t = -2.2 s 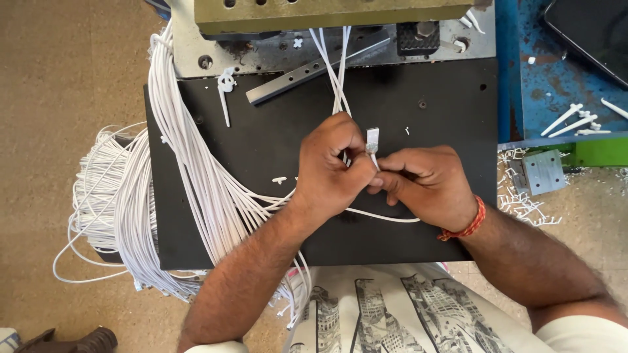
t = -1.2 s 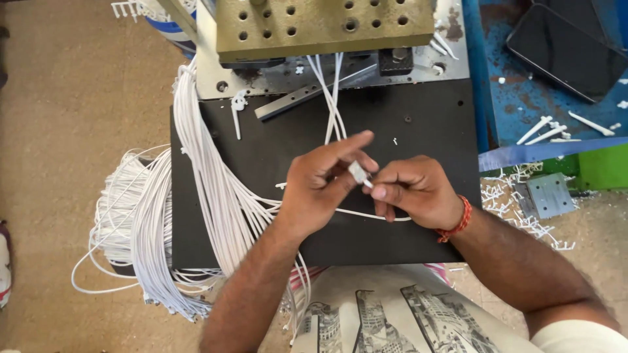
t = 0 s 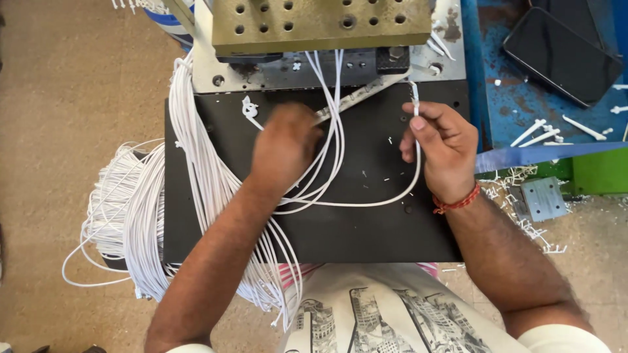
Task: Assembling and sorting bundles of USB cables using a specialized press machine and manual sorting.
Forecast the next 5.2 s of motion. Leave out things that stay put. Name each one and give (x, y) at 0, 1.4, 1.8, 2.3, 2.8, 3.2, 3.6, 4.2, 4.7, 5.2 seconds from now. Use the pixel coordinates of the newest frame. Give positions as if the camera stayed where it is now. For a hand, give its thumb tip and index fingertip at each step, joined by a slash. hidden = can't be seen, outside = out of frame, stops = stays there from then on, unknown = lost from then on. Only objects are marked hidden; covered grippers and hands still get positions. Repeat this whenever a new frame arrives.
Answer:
single white USB cable: (378, 204) (383, 207) (380, 222) (383, 229) (381, 229) (382, 225) (374, 233) stops
metal connector jig bar: (358, 96) (409, 111) (412, 110) (413, 105) (410, 104) (412, 107) (393, 121) stops
left hand: (316, 137)/(315, 125) (373, 153)/(376, 124) (373, 152)/(377, 123) (375, 147)/(371, 130) (374, 149)/(370, 131) (375, 153)/(379, 124) outside/(387, 347) (351, 327)/(380, 308) (318, 124)/(326, 121) (314, 126)/(321, 123)
right hand: (415, 120)/(407, 111) (402, 140)/(402, 134) (410, 144)/(416, 133) (406, 144)/(403, 159) (409, 140)/(405, 156) (398, 134)/(403, 147) (417, 131)/(418, 136) (423, 123)/(424, 131) (415, 133)/(416, 136) (410, 138)/(412, 142)

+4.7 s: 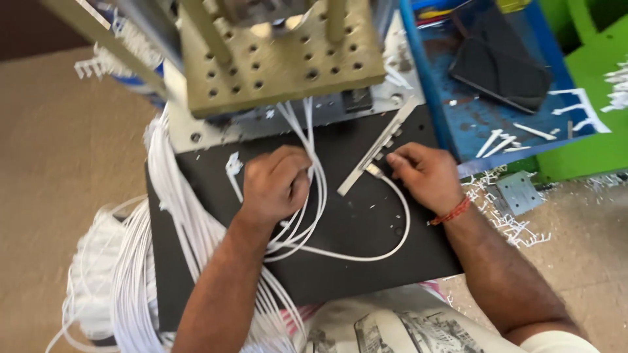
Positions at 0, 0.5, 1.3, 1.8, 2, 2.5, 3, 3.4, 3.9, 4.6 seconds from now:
left hand: (298, 166)/(304, 163) (293, 167)/(300, 164) (297, 172)/(300, 168) (296, 172)/(301, 168) (298, 171)/(301, 167) (298, 171)/(302, 169) (296, 167)/(299, 164) (288, 166)/(289, 160) (282, 163)/(281, 156) (277, 149)/(279, 145)
right hand: (389, 157)/(391, 158) (386, 161)/(388, 164) (388, 162)/(389, 166) (388, 161)/(390, 165) (389, 161)/(391, 166) (390, 163)/(391, 166) (393, 160)/(389, 160) (288, 68)/(293, 60) unknown

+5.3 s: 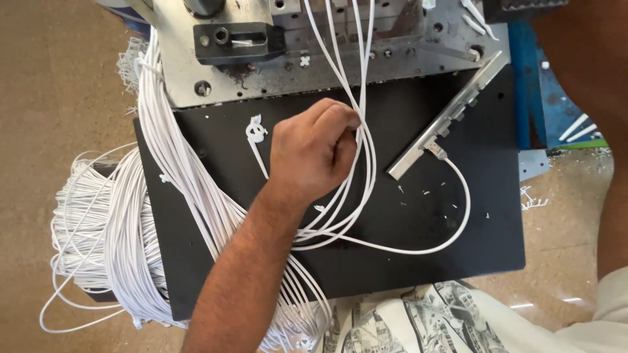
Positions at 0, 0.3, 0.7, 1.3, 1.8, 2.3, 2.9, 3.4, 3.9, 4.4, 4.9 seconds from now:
single white USB cable: (424, 252) (424, 252) (424, 252) (424, 252) (424, 252) (424, 252) (424, 252) (424, 252) (424, 252) (424, 252) (419, 310)
metal connector jig bar: (446, 116) (446, 116) (446, 116) (446, 116) (446, 116) (446, 116) (446, 116) (446, 116) (446, 116) (452, 146) (446, 186)
metal connector jig bar: hidden hidden (396, 21) (475, 140) (596, 75) (393, 171) (386, 177) stops
bunch of four white USB cables: (365, 137) (365, 137) (400, 177) (455, 259) (334, 334) (417, 287) (420, 284) (425, 279) (446, 270) outside (262, 332)
left hand: (341, 127)/(349, 124) (335, 123)/(345, 117) (305, 101)/(311, 91) (484, 266)/(492, 254) outside (444, 325)/(458, 331) (440, 312)/(460, 330) (447, 307)/(467, 305) (470, 326)/(470, 327) outside (251, 333)/(251, 351)
right hand: (433, 37)/(433, 0) (427, 47)/(430, 13) (455, 75)/(466, 43) (602, 219)/outside outside (467, 229)/(454, 199) (508, 325)/(454, 289) (485, 303)/(466, 289) (457, 317)/(441, 302) (475, 209)/(471, 172) (486, 213)/(479, 189)

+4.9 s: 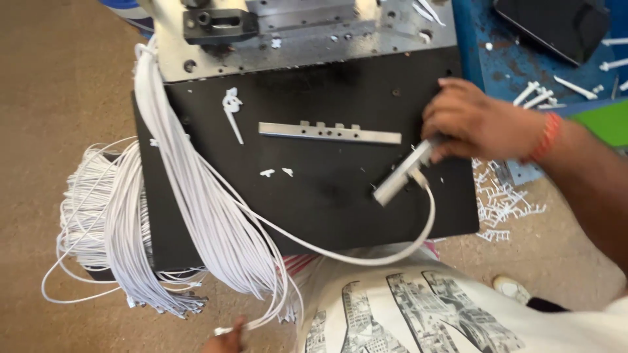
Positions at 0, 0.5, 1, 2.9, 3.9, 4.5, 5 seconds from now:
single white USB cable: (378, 262) (342, 169) (316, 117) stops
metal connector jig bar: (417, 160) outside outside hidden hidden hidden hidden
large bundle of white cables: hidden hidden hidden hidden (125, 218) (206, 194) (304, 146)
left hand: (236, 317)/(235, 338) (298, 217)/(265, 170) (268, 179)/(260, 163) unknown
right hand: (435, 161)/(428, 139) (322, 1)/outside outside unknown

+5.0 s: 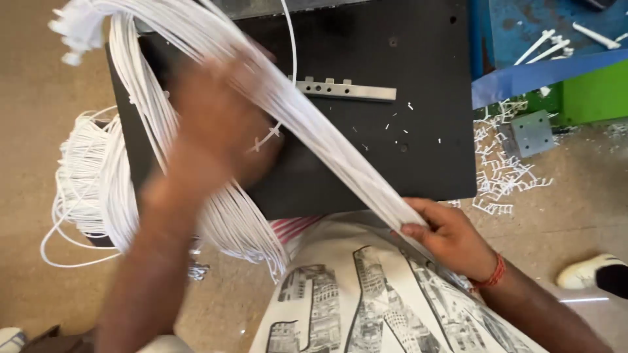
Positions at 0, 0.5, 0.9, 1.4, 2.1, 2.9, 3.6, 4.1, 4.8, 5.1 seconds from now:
large bundle of white cables: (289, 108) (226, 138) (218, 141) (194, 144) stops
bunch of three white USB cables: hidden (388, 222) (434, 211) (430, 137) (420, 121) (433, 143) (427, 160) (421, 175) (427, 169) (430, 182)
left hand: (262, 122)/(263, 72) (329, 214)/(328, 168) (395, 219)/(401, 183) (395, 210)/(391, 195) (416, 65)/(443, 54) (441, 106)/(464, 86) (393, 107)/(410, 63) (388, 104)/(391, 103) (404, 123)/(408, 108) (396, 147)/(408, 135)
right hand: (401, 231)/(390, 205) (411, 239)/(412, 228) (462, 227)/(463, 209) (484, 64)/(458, 16) (445, 190)/(410, 166) (428, 140)/(414, 130) (414, 147)/(400, 141) (417, 153)/(398, 156) (430, 130)/(395, 136) (425, 146)/(399, 157)

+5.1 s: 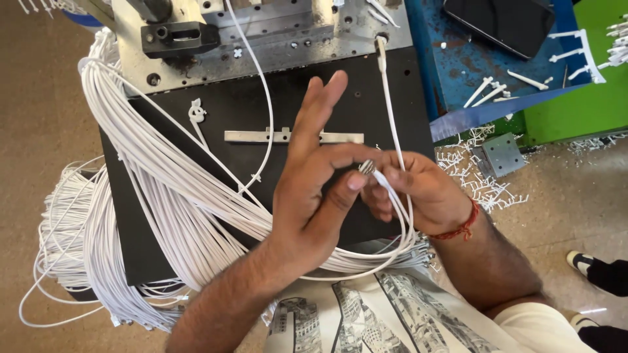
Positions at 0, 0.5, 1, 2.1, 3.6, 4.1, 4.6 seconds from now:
bunch of three white USB cables: (400, 201) (436, 175) (435, 178) (290, 216) (429, 152) (404, 171) (331, 66)
left hand: (363, 173)/(375, 162) (413, 213)/(404, 170) (411, 212)/(414, 201) (278, 281)/(299, 257) (376, 166)/(370, 127) (393, 80)/(411, 40) outside
right hand: (395, 170)/(375, 181) (475, 120)/(456, 124) (474, 157)/(463, 126) (340, 298)/(337, 291) (428, 125)/(403, 107) (367, 125)/(355, 128) outside/(272, 6)

